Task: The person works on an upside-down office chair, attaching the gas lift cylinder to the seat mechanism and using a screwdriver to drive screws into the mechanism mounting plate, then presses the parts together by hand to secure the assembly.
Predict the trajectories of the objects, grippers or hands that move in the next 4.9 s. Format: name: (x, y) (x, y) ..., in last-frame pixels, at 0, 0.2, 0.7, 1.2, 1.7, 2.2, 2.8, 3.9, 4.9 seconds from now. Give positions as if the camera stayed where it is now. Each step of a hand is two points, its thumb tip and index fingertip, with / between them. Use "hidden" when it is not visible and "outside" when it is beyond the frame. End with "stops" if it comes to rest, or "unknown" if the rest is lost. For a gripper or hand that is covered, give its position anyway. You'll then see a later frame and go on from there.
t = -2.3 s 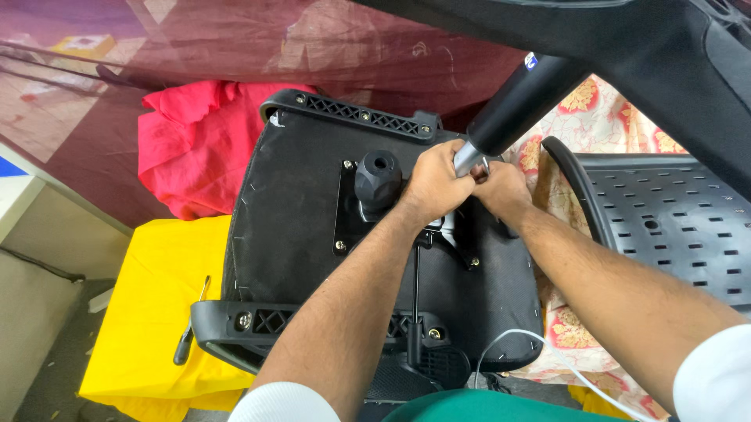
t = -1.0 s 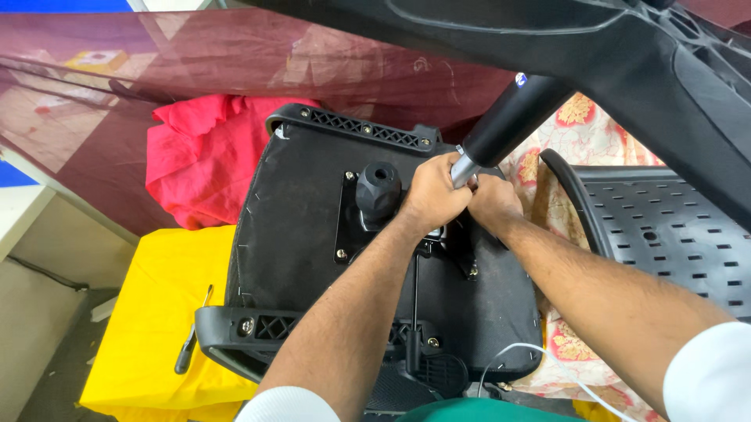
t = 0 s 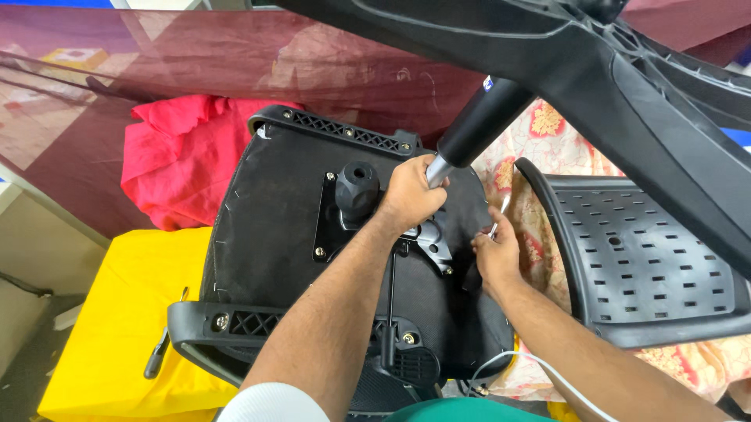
black-handled screwdriver: (482, 254) (514, 228) (536, 238) (506, 257) (506, 243) (536, 197) (517, 164) (492, 155) (487, 153)
right hand: (475, 237)/(492, 205) (502, 219)/(559, 198) (515, 230)/(567, 212) (496, 256)/(505, 247) (523, 241)/(508, 212) (526, 196)/(528, 183) (518, 159)/(571, 122) (516, 142)/(532, 111) (491, 124)/(498, 119)

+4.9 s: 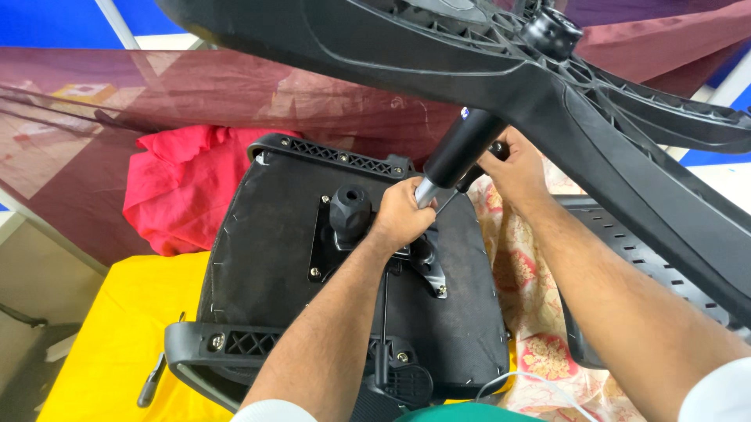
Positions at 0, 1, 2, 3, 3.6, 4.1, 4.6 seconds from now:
right hand: (475, 149)/(482, 145) (479, 168)/(466, 153) (471, 149)/(469, 138) (471, 149)/(476, 151) (474, 170)/(467, 152) (476, 148)/(482, 141) (466, 151)/(473, 147)

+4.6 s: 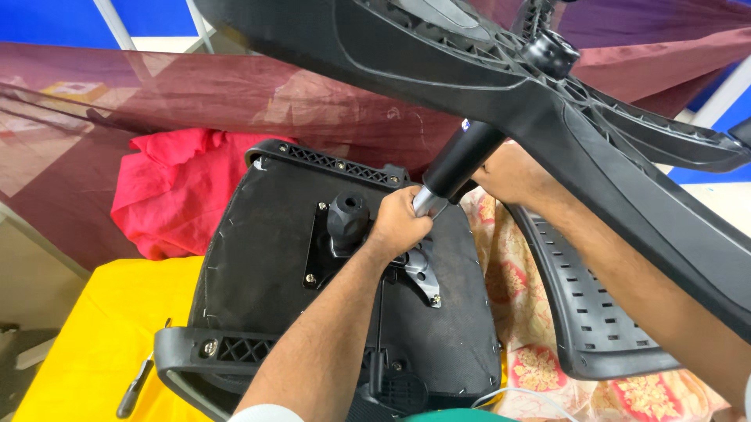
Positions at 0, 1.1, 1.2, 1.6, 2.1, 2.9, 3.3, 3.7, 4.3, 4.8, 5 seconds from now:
right hand: (464, 162)/(471, 159) (472, 168)/(478, 168) (458, 175)/(459, 165) (455, 180)/(452, 174) (466, 179)/(469, 171) (471, 156)/(470, 151) (463, 170)/(461, 167) (462, 181)/(464, 182) (464, 183)/(466, 174) (468, 171)/(469, 166) (472, 188)/(464, 175)

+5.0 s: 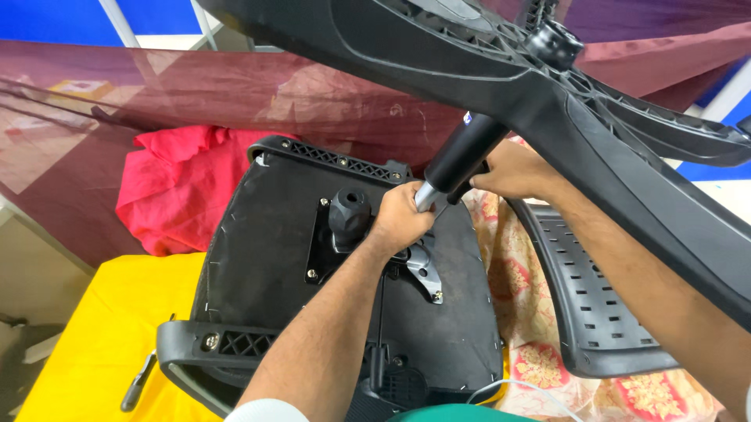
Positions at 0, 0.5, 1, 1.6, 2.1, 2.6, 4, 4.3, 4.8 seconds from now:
right hand: (474, 183)/(467, 170) (466, 171)/(474, 167) (469, 169)/(470, 165) (466, 179)/(466, 165) (464, 169)/(473, 168) (459, 170)/(456, 154) (458, 171)/(457, 157) (464, 173)/(474, 167) (473, 183)/(464, 175)

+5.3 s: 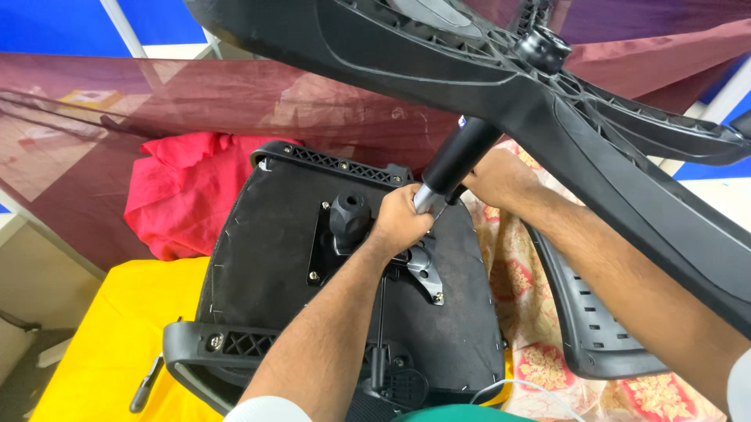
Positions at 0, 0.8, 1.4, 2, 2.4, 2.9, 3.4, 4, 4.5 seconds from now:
black-handled screwdriver: (458, 193) (483, 261) (484, 267) (483, 271) (484, 270) (482, 270) (481, 270) (485, 270) (485, 276)
left hand: (426, 216)/(431, 202) (424, 225)/(409, 204) (422, 224)/(407, 202) (421, 226)/(410, 205) stops
right hand: (460, 170)/(467, 168) (493, 257)/(489, 239) (504, 257)/(505, 242) (500, 262)/(503, 249) (502, 264)/(505, 248) (498, 264)/(515, 248) (501, 260)/(518, 245) (506, 266)/(498, 233) (508, 273)/(499, 253)

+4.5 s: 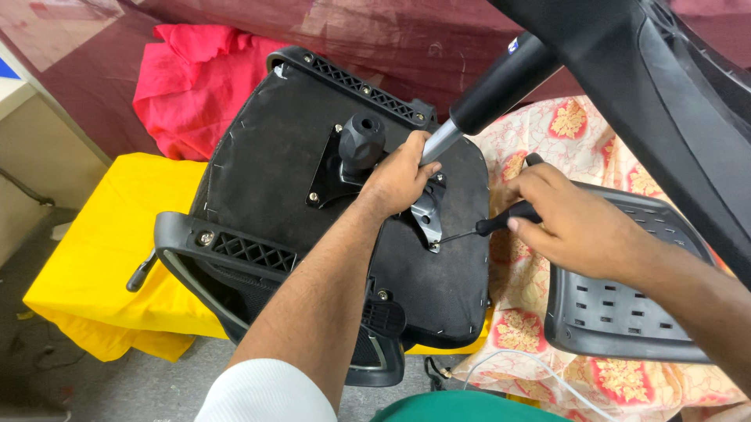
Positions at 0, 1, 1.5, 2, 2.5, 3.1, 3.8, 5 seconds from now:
right hand: (516, 224)/(512, 203) (524, 231)/(514, 198) (523, 228)/(514, 199) (530, 232)/(515, 199) (524, 234)/(506, 205) (510, 218)/(505, 196) (504, 209)/(493, 179) (503, 217)/(499, 198)

